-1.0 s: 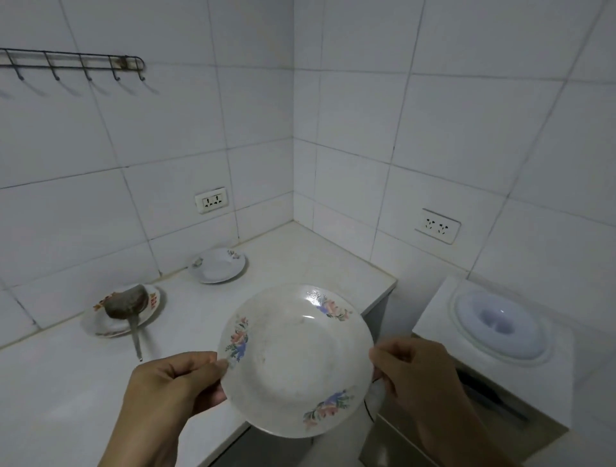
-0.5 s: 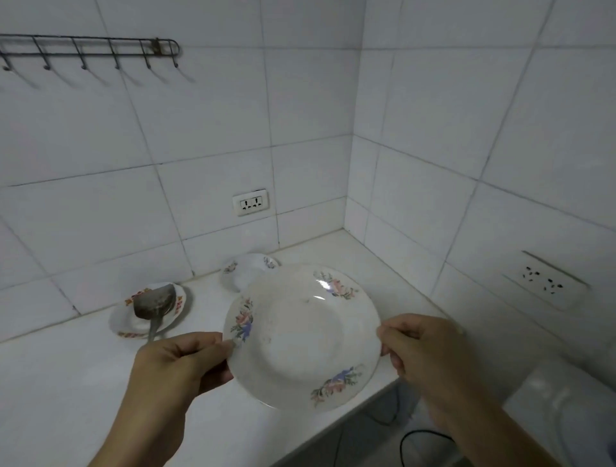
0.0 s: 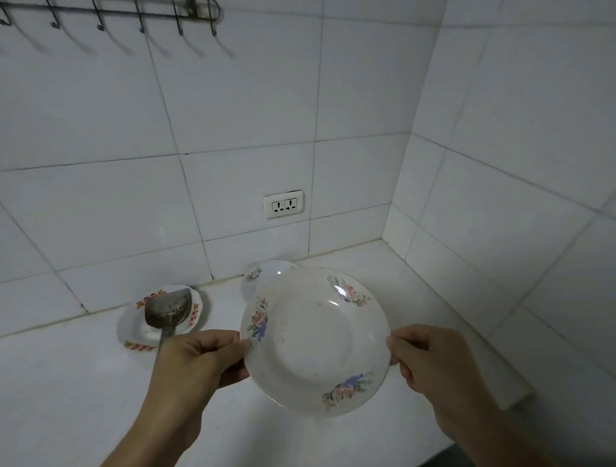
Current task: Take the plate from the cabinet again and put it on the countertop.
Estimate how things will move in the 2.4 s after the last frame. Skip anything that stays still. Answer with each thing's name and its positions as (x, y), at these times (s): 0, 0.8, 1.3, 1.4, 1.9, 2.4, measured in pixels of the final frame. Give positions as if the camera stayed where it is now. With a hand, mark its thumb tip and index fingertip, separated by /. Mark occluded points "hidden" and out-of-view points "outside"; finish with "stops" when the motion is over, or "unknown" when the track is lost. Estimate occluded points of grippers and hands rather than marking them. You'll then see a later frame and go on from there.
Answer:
white plate with blue and pink flowers: (316, 341) (281, 285) (274, 281) stops
left hand: (248, 342)/(254, 343) (246, 296)/(246, 293) (242, 290)/(240, 288) stops
right hand: (386, 341)/(383, 355) (319, 286)/(321, 293) (308, 280)/(306, 282) (307, 279)/(306, 285) (310, 278)/(308, 281) (309, 278)/(311, 285)

